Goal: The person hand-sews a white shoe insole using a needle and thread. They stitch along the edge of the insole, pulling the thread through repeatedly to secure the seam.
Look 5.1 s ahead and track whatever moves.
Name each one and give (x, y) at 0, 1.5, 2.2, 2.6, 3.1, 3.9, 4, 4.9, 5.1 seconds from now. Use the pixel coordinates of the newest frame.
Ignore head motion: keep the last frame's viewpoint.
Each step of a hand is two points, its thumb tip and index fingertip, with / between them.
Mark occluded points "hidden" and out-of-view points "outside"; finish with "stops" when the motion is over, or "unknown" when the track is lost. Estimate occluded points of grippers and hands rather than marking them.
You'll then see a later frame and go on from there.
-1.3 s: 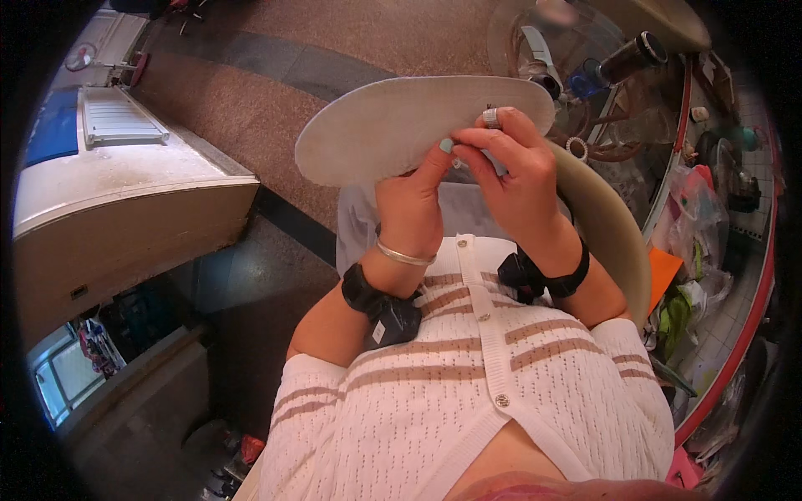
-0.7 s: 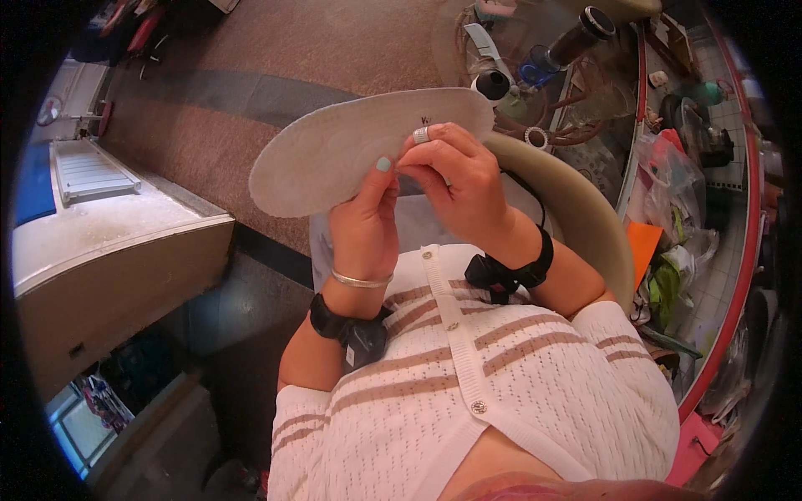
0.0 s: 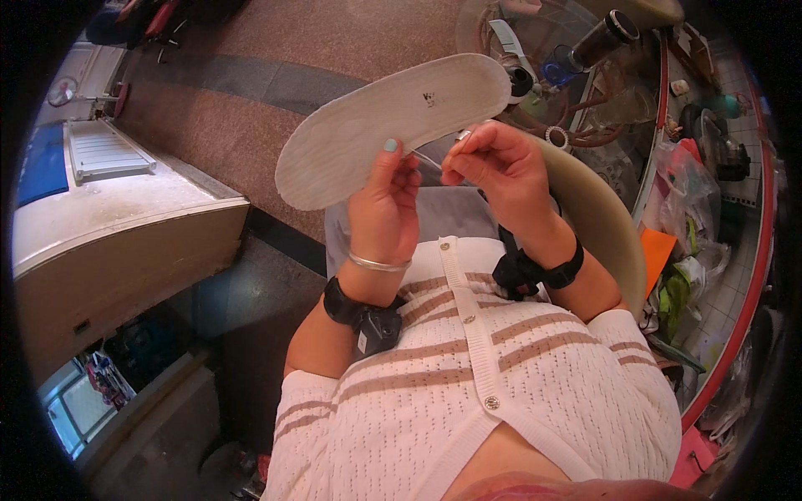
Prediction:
white stitched shoe insole: (391, 121) (374, 121) (389, 118) (392, 127) (403, 120) (393, 131) (393, 129) stops
sewing needle with white thread: (444, 167) (438, 160) (417, 155) (423, 154) (418, 155) (419, 152) (427, 148) (450, 151) (446, 159)
left hand: (388, 146)/(394, 146) (373, 147)/(376, 145) (384, 149)/(391, 147) (399, 151)/(402, 146) (408, 150)/(407, 138) (397, 158)/(410, 152) (394, 154)/(410, 150) (387, 152)/(394, 153) (386, 151)/(394, 149)
right hand: (457, 162)/(460, 152) (446, 166)/(441, 159) (434, 167)/(427, 160) (434, 160)/(427, 154) (428, 157)/(424, 142) (432, 156)/(437, 149) (441, 153)/(448, 149) (457, 156)/(455, 154) (456, 166)/(449, 162)

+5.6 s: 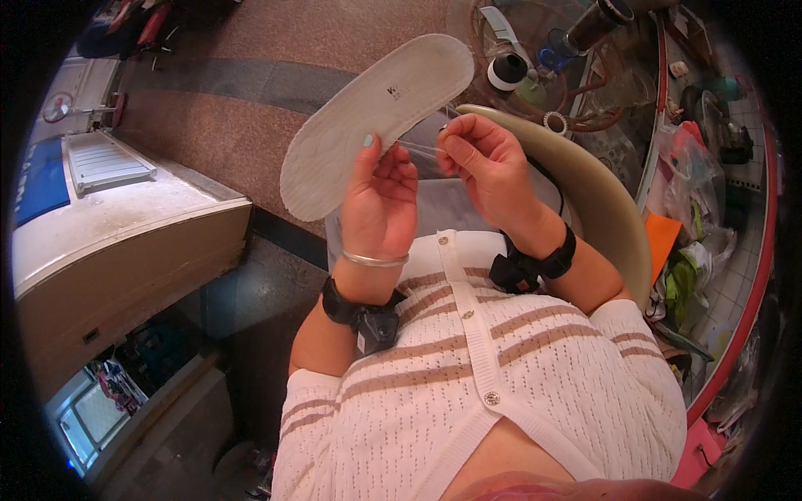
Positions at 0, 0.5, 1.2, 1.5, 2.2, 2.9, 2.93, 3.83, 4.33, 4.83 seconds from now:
white stitched shoe insole: (371, 119) (370, 118) (377, 113) (381, 112) (393, 121) (382, 130) stops
sewing needle with white thread: (439, 145) (440, 144) (416, 153) (415, 152) (420, 150) (417, 143) (418, 144) (447, 124) (453, 118) (454, 117)
left hand: (370, 142)/(377, 140) (363, 144)/(374, 138) (366, 142)/(377, 134) (374, 142)/(382, 136) (396, 143)/(406, 137) (401, 144)/(402, 133) (403, 145)/(403, 135) (399, 145)/(396, 139) (395, 144)/(397, 137) (392, 144)/(397, 140)
right hand: (451, 139)/(446, 139) (447, 148)/(444, 143) (429, 162)/(424, 157) (430, 160)/(424, 154) (431, 154)/(423, 143) (438, 142)/(438, 138) (438, 140)/(440, 136) (458, 117)/(458, 110) (472, 112)/(469, 106) (468, 116)/(468, 107)

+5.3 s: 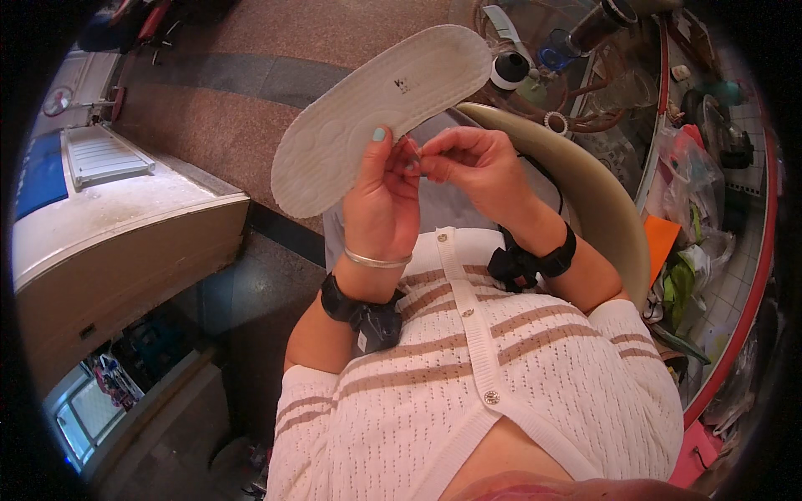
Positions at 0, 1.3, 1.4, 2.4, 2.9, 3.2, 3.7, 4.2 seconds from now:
white stitched shoe insole: (376, 110) (391, 123) (391, 123) (374, 131) (373, 129) (373, 133) (376, 131) (376, 126)
sewing needle with white thread: (416, 153) (421, 148) (420, 148) (434, 135) (439, 139) (433, 139) (440, 133) (467, 110)
left hand: (375, 137)/(391, 132) (399, 139)/(400, 134) (401, 138)/(403, 133) (412, 143)/(409, 135) (413, 142)/(420, 138) (408, 145)/(418, 143) (402, 142)/(410, 139) (396, 145)/(408, 132)
right hand: (430, 165)/(423, 156) (435, 156)/(426, 147) (434, 157)/(426, 146) (445, 135)/(453, 132) (452, 133)/(452, 131) (445, 140)/(447, 139) (447, 136)/(454, 127) (470, 118)/(475, 110)

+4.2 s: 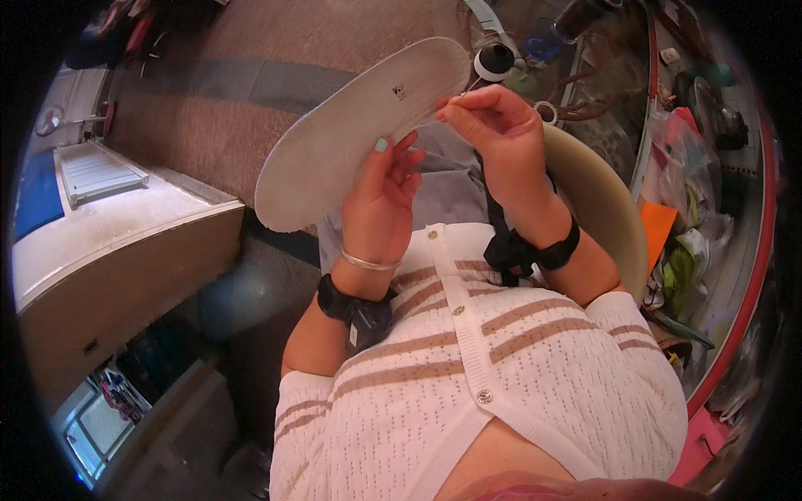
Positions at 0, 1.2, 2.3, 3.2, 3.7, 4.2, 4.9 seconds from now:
white stitched shoe insole: (358, 128) (378, 139) (408, 190) (422, 216) (450, 223) (459, 254) (462, 253)
sewing needle with white thread: (447, 105) (452, 84) (479, 115) (409, 155) (437, 178) (436, 214) (444, 207)
left hand: (379, 145)/(392, 131) (388, 107)/(395, 92) (379, 152)/(394, 132) (395, 185)/(400, 159) (383, 200)/(372, 168) (396, 235)/(385, 215) (398, 231)/(389, 207)
right hand: (451, 113)/(456, 104) (475, 80)/(470, 67) (486, 117)/(476, 106) (428, 189)/(417, 158) (466, 199)/(451, 185) (448, 228)/(447, 222) (461, 233)/(454, 228)

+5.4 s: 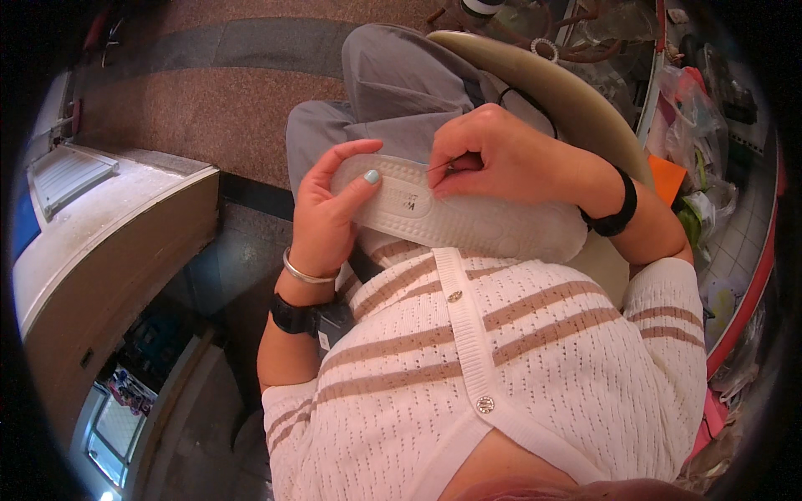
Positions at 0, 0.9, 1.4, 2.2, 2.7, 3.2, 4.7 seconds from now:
white stitched shoe insole: (456, 209) (456, 208) (457, 204) (461, 204) (472, 213) stops
sewing needle with white thread: (439, 167) (435, 152) (441, 141) (449, 154) (443, 170) (446, 165) (439, 158)
left hand: (376, 179)/(377, 148) (379, 176)/(376, 147) (381, 167)/(378, 142) (383, 165)/(382, 145) (439, 165)/(441, 185) (437, 173)/(436, 178) (426, 171)/(424, 164)
right hand: (450, 193)/(437, 179) (445, 160)/(443, 149) (450, 191)/(442, 155) (459, 159)/(463, 155) (457, 182)/(458, 177) (458, 172)/(459, 170) (449, 162)/(447, 160)

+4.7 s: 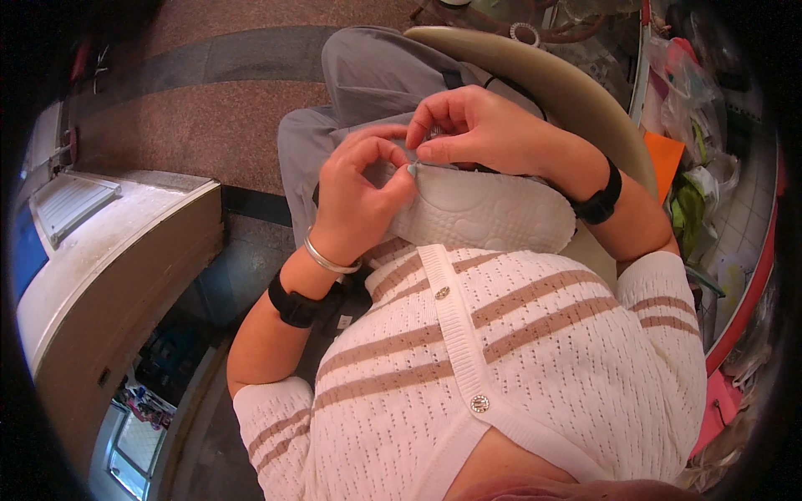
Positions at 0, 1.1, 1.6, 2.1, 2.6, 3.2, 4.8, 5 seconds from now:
white stitched shoe insole: (457, 207) (449, 212) (447, 210) (447, 210) (457, 205) (324, 118) (264, 143) (267, 141)
second white shoe insole: (510, 96) (510, 96) (510, 96) (510, 96) (510, 96) (510, 96) (455, 118) (465, 83)
sewing needle with white thread: (415, 157) (413, 168) (415, 169) (425, 168) (467, 100) hidden hidden hidden
left hand: (405, 171)/(402, 164) (401, 179)/(396, 174) (403, 175)/(400, 160) (409, 173)/(401, 161) (395, 171)/(396, 157) (293, 167)/(290, 164) (246, 169)/(261, 150) (240, 170)/(263, 147)
right hand: (424, 160)/(423, 157) (432, 174)/(436, 168) (433, 175)/(440, 170) (437, 172)/(443, 170) (475, 102)/(483, 101) (546, 142)/(558, 132) (526, 126)/(525, 124) (556, 112)/(554, 108)

